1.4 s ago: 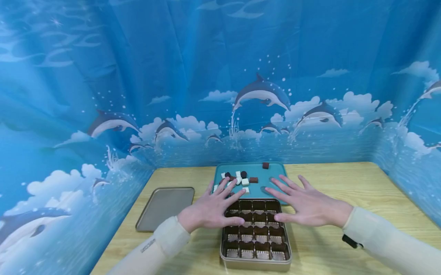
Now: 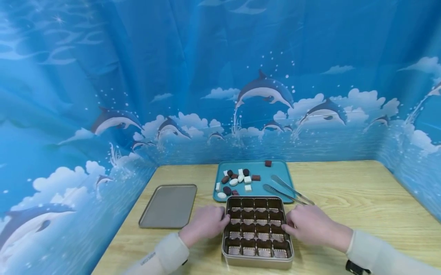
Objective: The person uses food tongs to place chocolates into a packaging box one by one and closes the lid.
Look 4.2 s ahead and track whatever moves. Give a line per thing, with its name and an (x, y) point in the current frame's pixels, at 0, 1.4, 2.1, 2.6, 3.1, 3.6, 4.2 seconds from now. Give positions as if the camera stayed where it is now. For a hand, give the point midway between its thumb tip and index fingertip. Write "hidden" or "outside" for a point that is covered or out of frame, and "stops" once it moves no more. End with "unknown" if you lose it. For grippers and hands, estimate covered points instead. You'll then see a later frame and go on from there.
metal chocolate box with divider insert: (257, 229) (243, 226) stops
metal food tongs: (287, 192) (287, 192) (283, 190) (283, 183) (277, 169) (277, 167) (279, 178)
brown square chocolate: (268, 163) (268, 163) (268, 163) (268, 163) (268, 163) (267, 164) (264, 175)
left hand: (225, 219) (213, 215) stops
right hand: (287, 231) (279, 208) (289, 196) (289, 190) (283, 179) (285, 177) (289, 182)

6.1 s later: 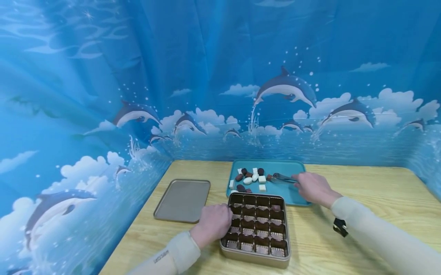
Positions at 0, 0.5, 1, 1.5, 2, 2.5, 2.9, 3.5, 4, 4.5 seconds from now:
metal food tongs: (287, 180) (291, 185) (282, 202) (283, 190) (280, 191) (277, 188) (265, 188) stops
brown rectangular chocolate: (269, 178) (270, 182) (261, 199) (263, 205) stops
right hand: (293, 182) (299, 187) (291, 203) (292, 192) (287, 192) (282, 189) (271, 188) (268, 186) stops

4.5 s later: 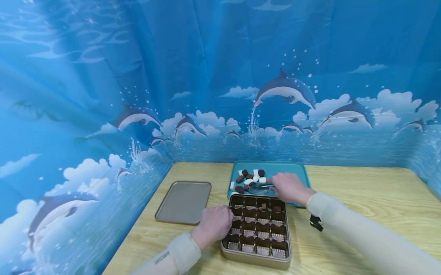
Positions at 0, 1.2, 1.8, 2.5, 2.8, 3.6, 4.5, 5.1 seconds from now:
metal food tongs: (263, 186) (266, 194) (255, 186) (253, 186) (254, 184) (254, 194) (287, 188) (287, 188)
small brown chocolate: (247, 188) (250, 206) stops
dark oval chocolate: (239, 189) (239, 189) (239, 189) (239, 187) (240, 187) (237, 204) stops
right hand: (268, 186) (272, 193) (259, 186) (257, 188) (258, 186) (259, 193) (294, 195) (292, 196)

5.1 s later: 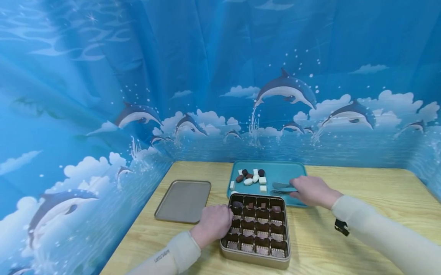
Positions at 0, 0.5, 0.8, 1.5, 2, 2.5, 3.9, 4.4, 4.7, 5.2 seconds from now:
metal food tongs: (287, 188) (277, 187) (276, 186) (288, 193) (293, 212) (290, 204) (273, 179) (276, 180) (278, 182) (278, 193)
white square chocolate: (263, 188) (263, 188) (263, 187) (270, 193) (276, 216) (278, 221) stops
white block chocolate: (263, 180) (263, 180) (263, 180) (263, 180) (263, 180) (263, 180) (263, 180) (265, 181) (266, 181) (266, 193)
right hand: (292, 196) (280, 191) (280, 189) (292, 194) (300, 216) (294, 207) (276, 184) (278, 183) (280, 184) (282, 195)

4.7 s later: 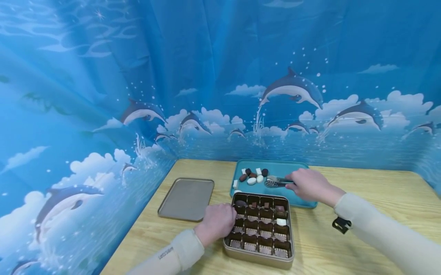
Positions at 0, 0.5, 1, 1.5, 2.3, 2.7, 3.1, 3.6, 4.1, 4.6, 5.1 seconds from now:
metal food tongs: (282, 182) (282, 193) (280, 209) (279, 200) (276, 182) (273, 180) (270, 178) (271, 179) (271, 183) (268, 200) (267, 209)
white block chocolate: (270, 181) (270, 193) (267, 209) (266, 219) stops
white oval chocolate: (260, 179) (260, 179) (260, 179) (260, 179) (260, 179) (260, 179) (260, 178) (259, 179) (258, 183) (251, 201) (252, 214)
right hand: (284, 184) (287, 195) (285, 212) (283, 201) (279, 187) (279, 188) (276, 186) (276, 186) (275, 186) (274, 203) (272, 211)

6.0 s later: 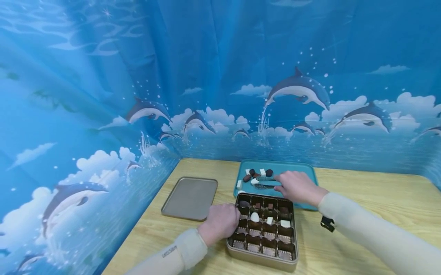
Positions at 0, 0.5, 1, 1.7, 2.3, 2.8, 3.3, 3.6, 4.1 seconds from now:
metal food tongs: (270, 183) (268, 183) (266, 180) (265, 181) (264, 179) (268, 183) (271, 184) (270, 191) (258, 205)
white oval chocolate: (255, 181) (255, 181) (255, 181) (253, 180) (254, 179) (256, 183) (255, 185) (251, 192) (241, 209)
right hand: (273, 186) (271, 183) (271, 183) (269, 185) (268, 183) (272, 184) (274, 186) (273, 192) (265, 209)

